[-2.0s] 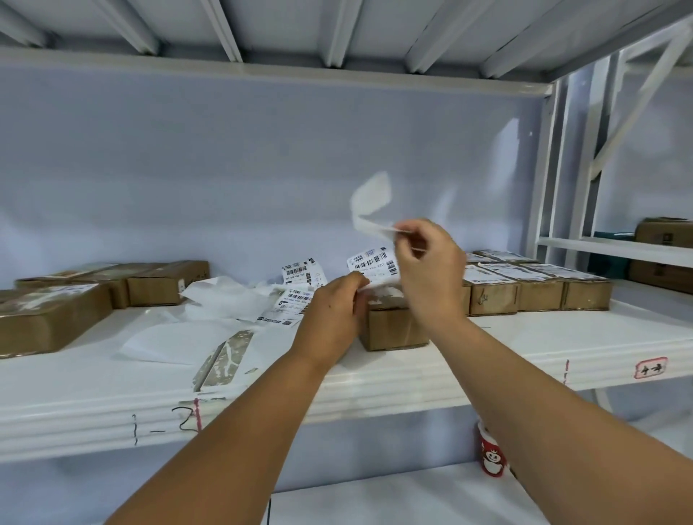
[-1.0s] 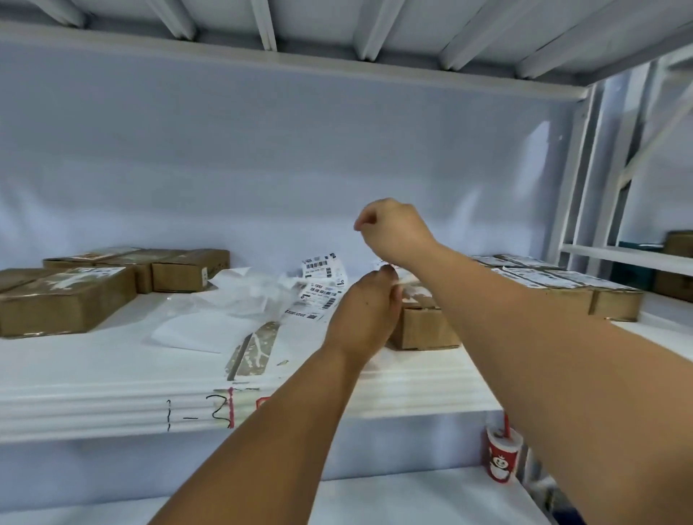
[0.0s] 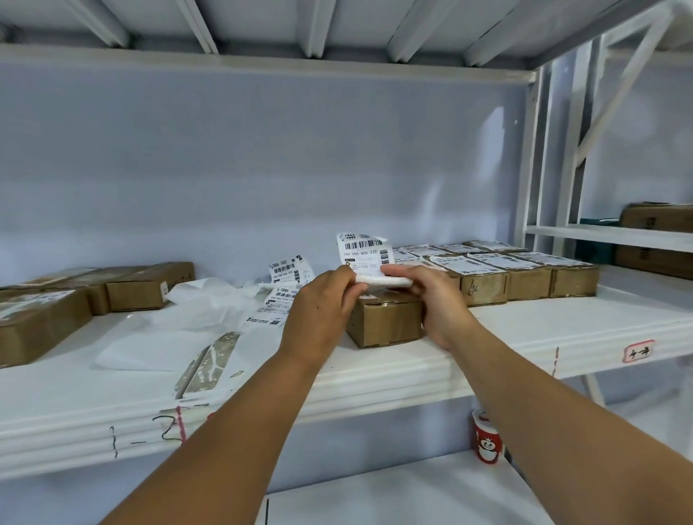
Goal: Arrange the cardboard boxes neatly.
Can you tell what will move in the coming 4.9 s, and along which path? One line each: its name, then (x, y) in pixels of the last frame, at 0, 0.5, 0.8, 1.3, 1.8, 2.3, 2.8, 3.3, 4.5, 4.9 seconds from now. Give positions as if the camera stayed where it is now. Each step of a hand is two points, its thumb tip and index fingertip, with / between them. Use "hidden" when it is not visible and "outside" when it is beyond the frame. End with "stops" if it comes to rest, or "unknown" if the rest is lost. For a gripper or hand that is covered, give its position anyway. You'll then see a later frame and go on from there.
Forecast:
white printed shipping label: (368, 260) (368, 259) (371, 263) (370, 264) (367, 267) (370, 262) (367, 265) (367, 266) (365, 285) (363, 286)
left hand: (362, 283)/(350, 287) (358, 286)/(355, 271) (379, 297)/(364, 277) (360, 293)/(365, 289) (361, 294)/(366, 293) (364, 295)/(370, 290) (362, 297)/(369, 292) (365, 300)/(374, 295) (358, 284)/(353, 297) (344, 286)/(355, 291)
right hand: (396, 268)/(381, 265) (395, 285)/(390, 276) (398, 282)/(395, 278) (395, 287)/(393, 281) (393, 287)/(392, 287) (405, 285)/(393, 281) (394, 284)/(391, 287) (401, 295)/(386, 289) (391, 292)/(374, 287) (392, 294)/(378, 290)

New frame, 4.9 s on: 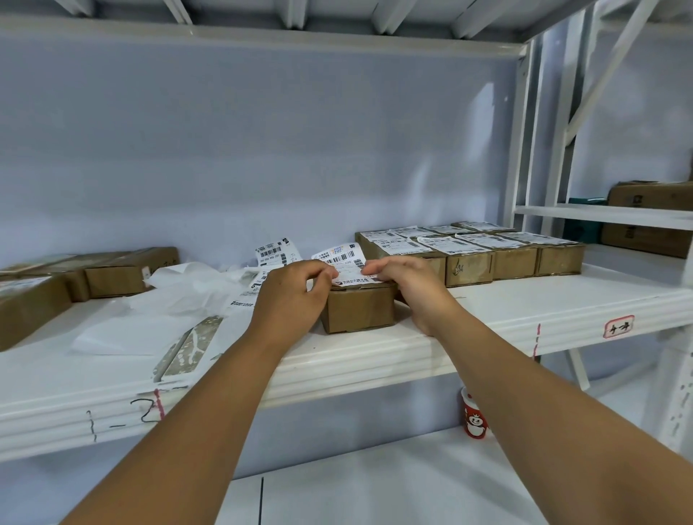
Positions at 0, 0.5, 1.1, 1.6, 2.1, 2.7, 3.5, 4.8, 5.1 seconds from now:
small brown cardboard box: (357, 303) (351, 305) (361, 313) (356, 310) (355, 311) (354, 312) (358, 307) (343, 248) (340, 251)
white printed shipping label: (346, 266) (345, 268) (354, 278) (354, 281) (351, 282) (350, 281) (357, 276) (345, 238) (340, 238)
left hand: (326, 267)/(338, 271) (317, 263)/(330, 272) (337, 283)/(351, 277) (354, 274)/(358, 263) (350, 275)/(341, 255) (342, 277)/(353, 265) (358, 286)/(351, 281) (334, 261)/(336, 243) (327, 259)/(334, 248)
right hand: (376, 274)/(361, 270) (380, 277)/(363, 275) (372, 279)/(360, 269) (370, 277)/(350, 261) (364, 274)/(352, 262) (358, 294)/(346, 264) (384, 268)/(375, 277) (353, 257)/(352, 251) (348, 254)/(350, 247)

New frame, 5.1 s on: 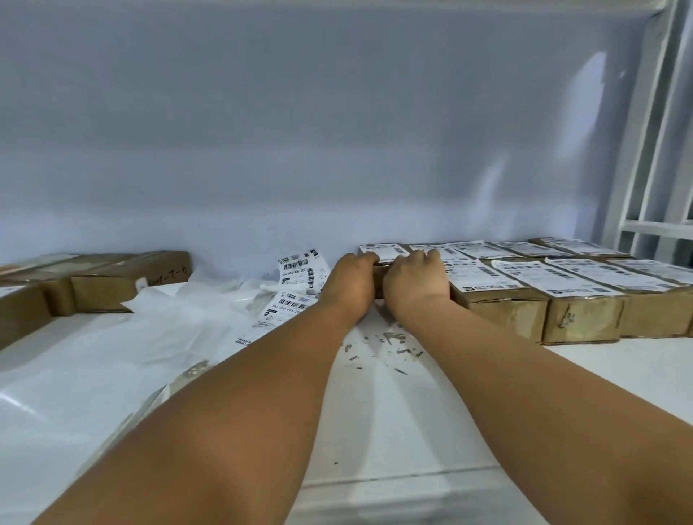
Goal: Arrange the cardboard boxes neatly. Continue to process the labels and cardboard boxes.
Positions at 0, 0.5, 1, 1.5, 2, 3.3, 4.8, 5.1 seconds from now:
small brown cardboard box: (130, 280) (130, 280) (130, 280) (147, 274) (148, 274) (270, 280) (342, 446) (342, 446)
white printed shipping label: (276, 314) (276, 314) (257, 313) (222, 294) (235, 294) (368, 260) (396, 320) (406, 313)
left hand: (365, 281)/(375, 266) (301, 271)/(312, 264) (142, 275)/(170, 261) (133, 285)/(113, 262) (146, 304)/(122, 271) (298, 289)/(265, 251) (289, 220)/(315, 227) (272, 222)/(311, 227)
right hand: (394, 278)/(396, 267) (373, 297)/(362, 285) (230, 347)/(253, 334) (193, 341)/(230, 333) (214, 337)/(255, 320) (410, 282)/(404, 255) (396, 219)/(372, 220) (409, 203)/(381, 200)

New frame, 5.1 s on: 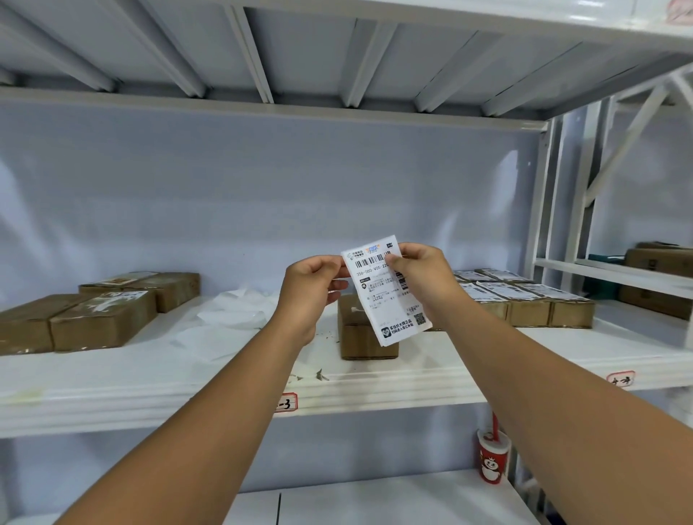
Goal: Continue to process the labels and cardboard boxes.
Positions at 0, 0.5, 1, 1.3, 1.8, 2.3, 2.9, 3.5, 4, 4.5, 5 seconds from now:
white printed shipping label: (386, 290) (387, 293) (381, 293) (385, 298) (388, 303) (392, 303) (371, 296) (366, 260) (393, 248) (320, 272) (317, 290)
white label backing paper: hidden hidden hidden hidden hidden hidden hidden (319, 277) (216, 260) (217, 292) hidden
left hand: (334, 260)/(350, 263) (339, 264)/(351, 265) (332, 262)/(345, 264) (333, 263)/(349, 267) (336, 264)/(350, 268) (348, 271)/(356, 273) (356, 256)/(362, 260) (299, 289)/(302, 282) (212, 287)/(215, 274) (232, 300)/(224, 296) (250, 301)/(254, 288)
right hand: (388, 254)/(377, 253) (388, 257)/(376, 256) (382, 257)/(371, 256) (385, 263)/(375, 262) (387, 270)/(378, 268) (384, 269)/(378, 263) (358, 247)/(348, 259) (401, 252)/(389, 264) (433, 255)/(420, 255) (329, 248)/(327, 275) (347, 278)/(344, 245)

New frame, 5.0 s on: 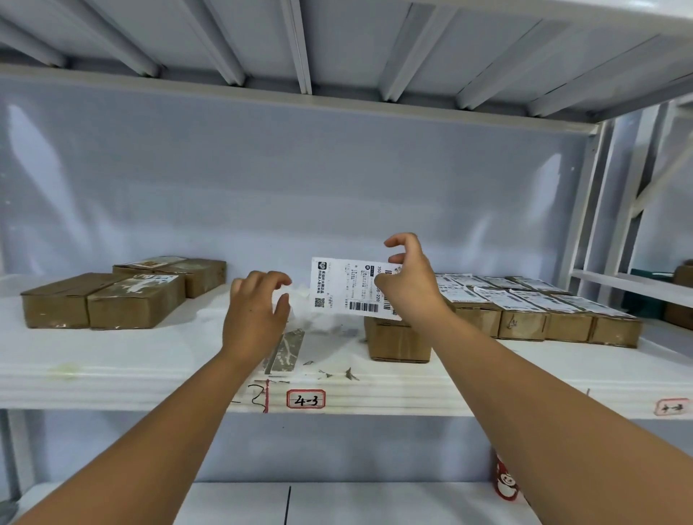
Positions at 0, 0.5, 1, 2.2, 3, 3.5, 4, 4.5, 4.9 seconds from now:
white printed shipping label: (352, 287) (360, 293) (392, 250) (399, 294) (399, 296) (398, 297) (399, 297) (398, 305) (398, 310)
left hand: (281, 292)/(286, 279) (369, 232)/(371, 230) (363, 248)/(350, 229) (381, 303)/(387, 294) (384, 306)/(387, 293) (380, 308)/(387, 295) (382, 307)/(392, 305) (377, 305)/(392, 303) (374, 307)/(386, 300)
right hand: (383, 276)/(383, 242) (381, 266)/(368, 236) (420, 248)/(429, 230) (418, 303)/(413, 298) (415, 307)/(412, 301) (408, 312)/(411, 305) (406, 312)/(408, 306) (405, 311)/(407, 309) (415, 305)/(409, 305)

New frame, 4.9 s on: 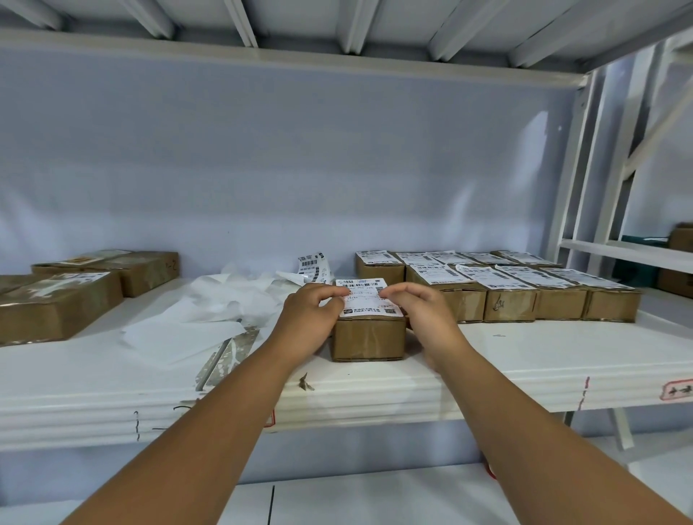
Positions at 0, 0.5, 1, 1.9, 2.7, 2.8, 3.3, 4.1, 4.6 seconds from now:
small brown cardboard box: (368, 330) (368, 330) (368, 328) (365, 316) (401, 297) (401, 296) (407, 297) (381, 293) (381, 293)
white printed shipping label: (366, 298) (367, 299) (369, 301) (366, 291) (395, 278) (397, 278) (403, 278) (385, 275) (385, 275)
left hand: (338, 296)/(352, 287) (346, 299)/(371, 295) (358, 295)/(372, 286) (368, 319)/(363, 284) (392, 299)/(383, 277) (394, 299)/(385, 277) (393, 306)/(388, 275) (314, 291)/(316, 278) (233, 295)/(245, 290)
right hand: (386, 291)/(377, 291) (382, 290)/(373, 282) (373, 288)/(373, 275) (406, 277)/(400, 280) (449, 299)/(453, 280) (449, 299)/(450, 280) (444, 301)/(448, 280) (385, 291)/(376, 283) (295, 294)/(283, 277)

